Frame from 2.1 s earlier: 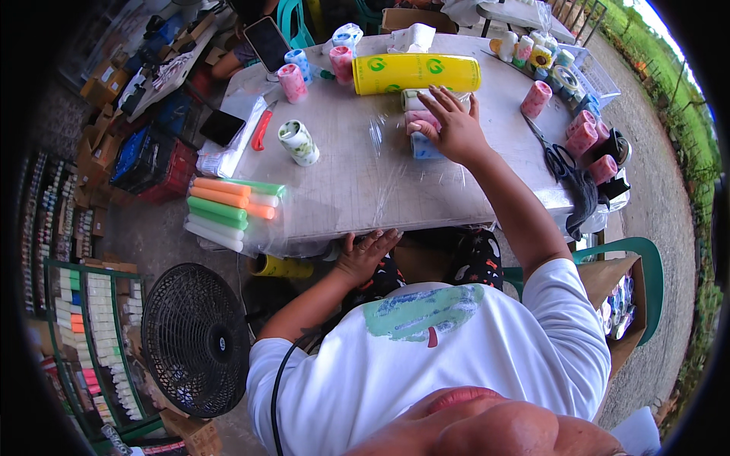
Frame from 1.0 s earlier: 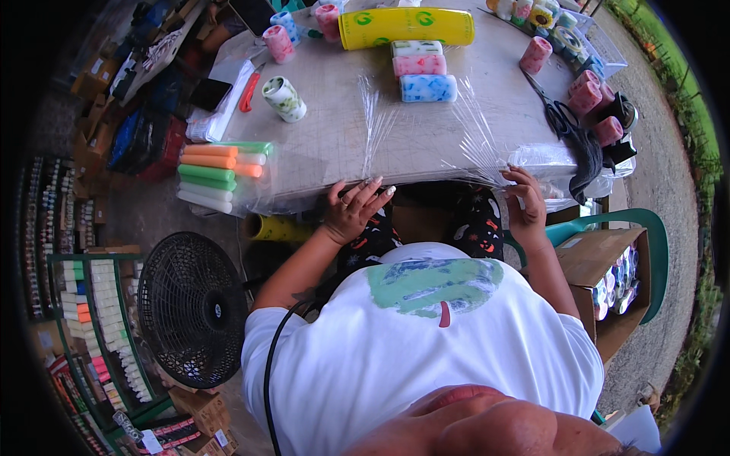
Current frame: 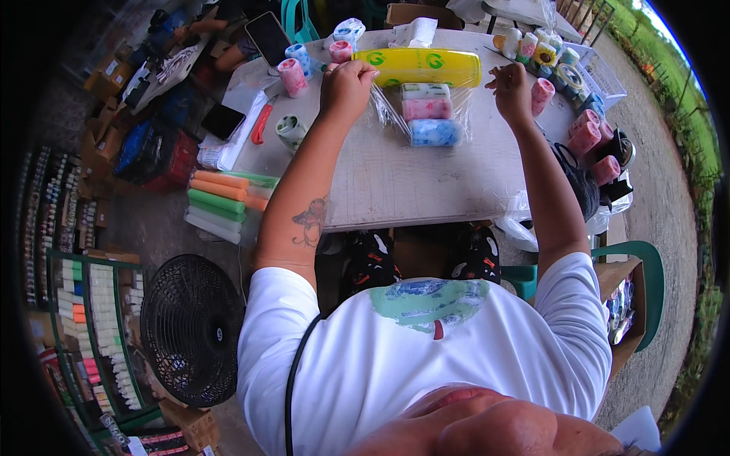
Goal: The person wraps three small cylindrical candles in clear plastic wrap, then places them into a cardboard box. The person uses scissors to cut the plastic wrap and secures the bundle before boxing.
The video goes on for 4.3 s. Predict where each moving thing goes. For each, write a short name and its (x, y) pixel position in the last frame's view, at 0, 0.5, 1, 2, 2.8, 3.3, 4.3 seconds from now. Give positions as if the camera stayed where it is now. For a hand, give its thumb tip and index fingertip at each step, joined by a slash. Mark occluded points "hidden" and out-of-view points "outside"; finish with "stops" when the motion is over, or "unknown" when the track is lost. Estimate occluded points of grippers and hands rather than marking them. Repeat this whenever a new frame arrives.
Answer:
yellow plastic wrap roll: (417, 67) (417, 67) (417, 67) (417, 67) (415, 64) (421, 113) (418, 104)
bundle of three patterned candles: (428, 109) (428, 109) (428, 109) (428, 109) (422, 113) (439, 192) (440, 173)
clear plastic wrap sheet: (431, 98) (432, 112) (431, 104) (433, 108) (429, 122) (445, 197) (449, 176)
left hand: (372, 75)/(368, 73) (388, 82)/(376, 108) (382, 90)/(384, 84) (380, 83)/(375, 85) (367, 72)/(369, 69) (457, 178)/(427, 130) (460, 159)/(422, 124)
right hand: (497, 75)/(500, 75) (475, 80)/(480, 83) (477, 76)/(482, 79) (489, 81)/(488, 83) (414, 89)/(412, 86) (427, 149)/(423, 137) (444, 110)/(442, 89)

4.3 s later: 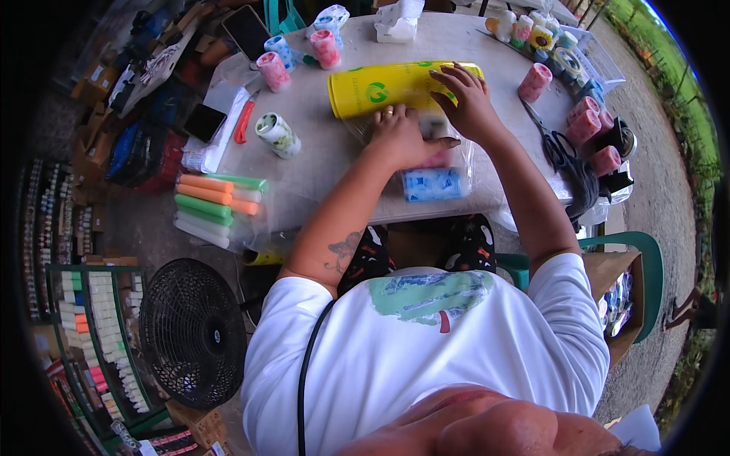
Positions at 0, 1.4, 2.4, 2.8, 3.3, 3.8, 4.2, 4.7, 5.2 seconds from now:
yellow plastic wrap roll: (405, 88) (393, 74) stops
black-handled scissors: (550, 139) (559, 111) (479, 108) (447, 102) (400, 97) (532, 119) (540, 127) (543, 134) (543, 134)
bundle of three patterned candles: (430, 160) (429, 155) (418, 154) (415, 158) (407, 161) (413, 162) (422, 161) stops
left hand: (451, 145)/(410, 109) (433, 121)/(414, 110) (435, 124)/(416, 111) (436, 126)/(418, 113) (440, 131)/(419, 118) (434, 132)/(415, 119) stops
right hand: (433, 93)/(430, 72) (574, 131)/(568, 120) (476, 121)/(484, 115) (450, 115)/(458, 106) (411, 107)/(422, 102) (543, 135)/(543, 129) (553, 129)/(557, 126) (432, 111)/(439, 112) (435, 107)/(434, 97)

